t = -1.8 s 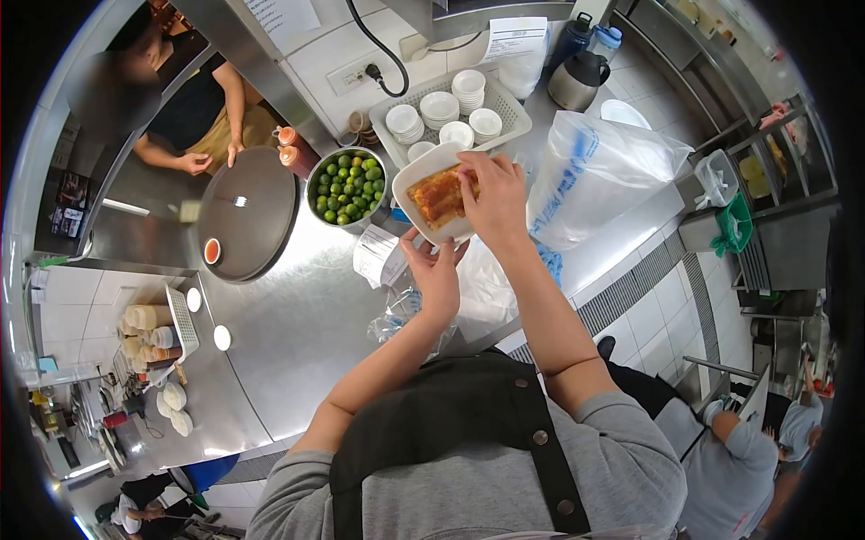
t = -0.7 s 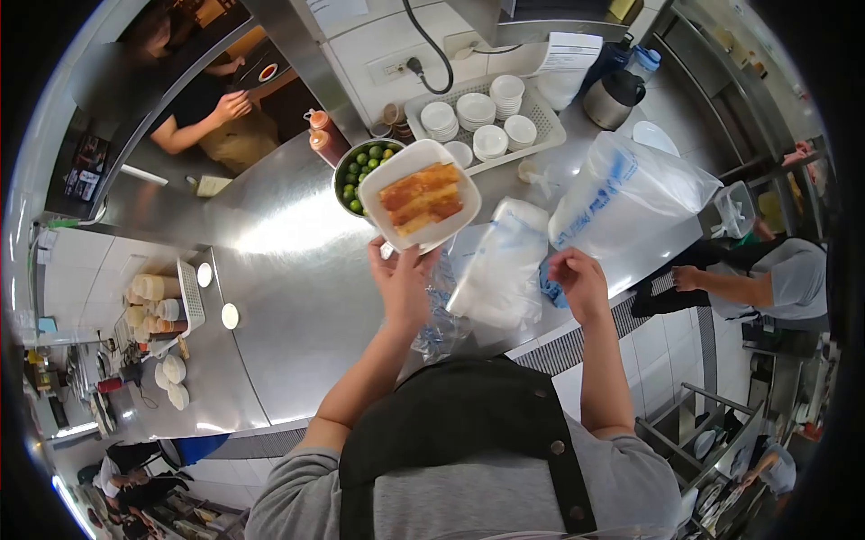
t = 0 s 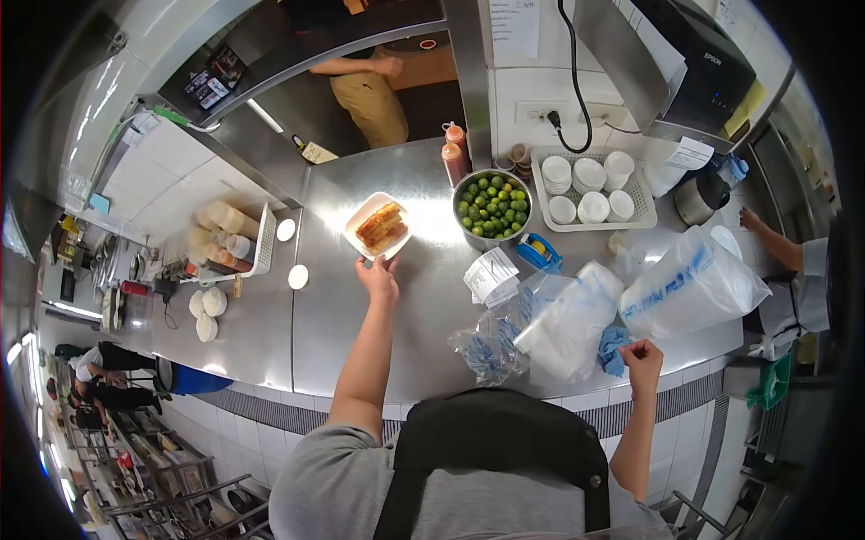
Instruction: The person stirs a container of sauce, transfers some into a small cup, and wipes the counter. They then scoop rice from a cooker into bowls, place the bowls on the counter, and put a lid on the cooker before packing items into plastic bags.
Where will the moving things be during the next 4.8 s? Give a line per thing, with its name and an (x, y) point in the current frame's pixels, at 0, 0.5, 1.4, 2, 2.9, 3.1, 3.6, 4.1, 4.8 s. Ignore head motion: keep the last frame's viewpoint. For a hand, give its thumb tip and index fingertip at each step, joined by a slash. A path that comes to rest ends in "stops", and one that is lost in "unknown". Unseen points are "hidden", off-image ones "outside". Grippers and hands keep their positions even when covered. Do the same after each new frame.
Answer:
clear plastic bag: (565, 328) (565, 328) (565, 328) (553, 338) (500, 410) (469, 391) (511, 364) (548, 331) (562, 344)
left hand: (382, 255)/(368, 251) (378, 243)/(364, 243) (480, 342)/(474, 333) (527, 411)/(542, 378) (515, 392)/(509, 377) (479, 381)/(468, 367) (442, 298)/(440, 298) (507, 300)/(483, 281) (575, 316)/(563, 326)
right hand: (622, 349)/(629, 353) (659, 420)/(666, 420) (607, 356)/(622, 338) (564, 350)/(575, 333) (497, 418)/(531, 403) (497, 414)/(521, 375) (584, 378)/(577, 334) (611, 313)/(608, 312) (596, 326)/(609, 317)

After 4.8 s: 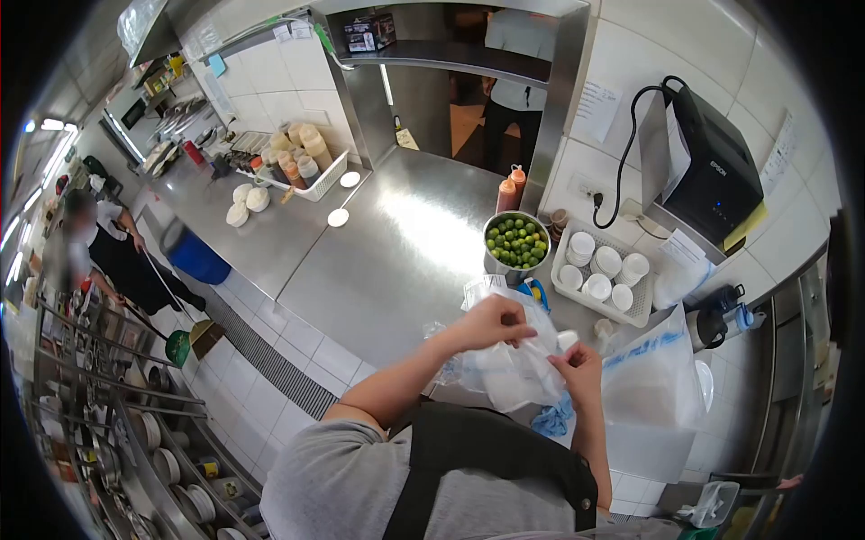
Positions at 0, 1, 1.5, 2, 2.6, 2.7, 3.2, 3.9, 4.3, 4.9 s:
clear plastic bag: (514, 354) (513, 351) (506, 342) (501, 353) (502, 338) (498, 339) (495, 345) (502, 353) (516, 362) (577, 388)
paper order ticket: (300, 28) (300, 28) (300, 28) (309, 49) (385, 142) (383, 140) (427, 235) (437, 244) (494, 292) (485, 297)
left hand: (534, 328)/(520, 334) (474, 233)/(470, 239) (312, 44)/(314, 50) (314, 65)/(310, 58) (398, 161)/(368, 144) (396, 157)/(370, 141) (422, 241)/(430, 241) (436, 257)/(443, 245) (489, 298)/(492, 279) (567, 390)/(587, 373)
right hand: (549, 363)/(563, 361) (525, 371)/(529, 361) (509, 373)/(511, 371) (492, 374)/(496, 373) (496, 351)/(501, 347) (493, 353)/(497, 349) (485, 373)/(489, 369) (479, 388)/(480, 380) (515, 405)/(517, 396) (591, 414)/(594, 394)

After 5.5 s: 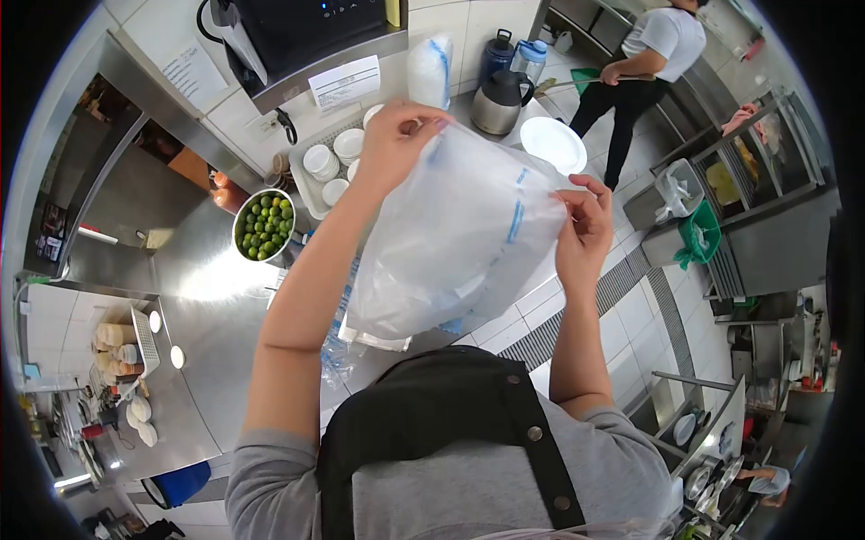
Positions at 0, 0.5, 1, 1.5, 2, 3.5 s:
clear plastic bag: (459, 229) (481, 193) (485, 209) (477, 195) (478, 193) (489, 197)
large white bag with blue print: (466, 243) (484, 206) (484, 217) (471, 204) (476, 201) (488, 201)
flat stack of white bags: (374, 324) (374, 324) (374, 324) (374, 324) (374, 324) (352, 302)
blue cloth: (453, 324) (453, 324) (453, 324) (453, 324) (453, 324) (440, 310)
left hand: (439, 129)/(444, 126) (437, 189)/(443, 191) (442, 219)/(444, 220) (416, 181)/(410, 154) (411, 155)/(435, 147) (338, 306)/(331, 301)
right hand: (560, 200)/(556, 201) (513, 203)/(514, 194) (497, 214)/(488, 210) (551, 144)/(540, 137) (485, 231)/(508, 208) (434, 309)/(432, 296)

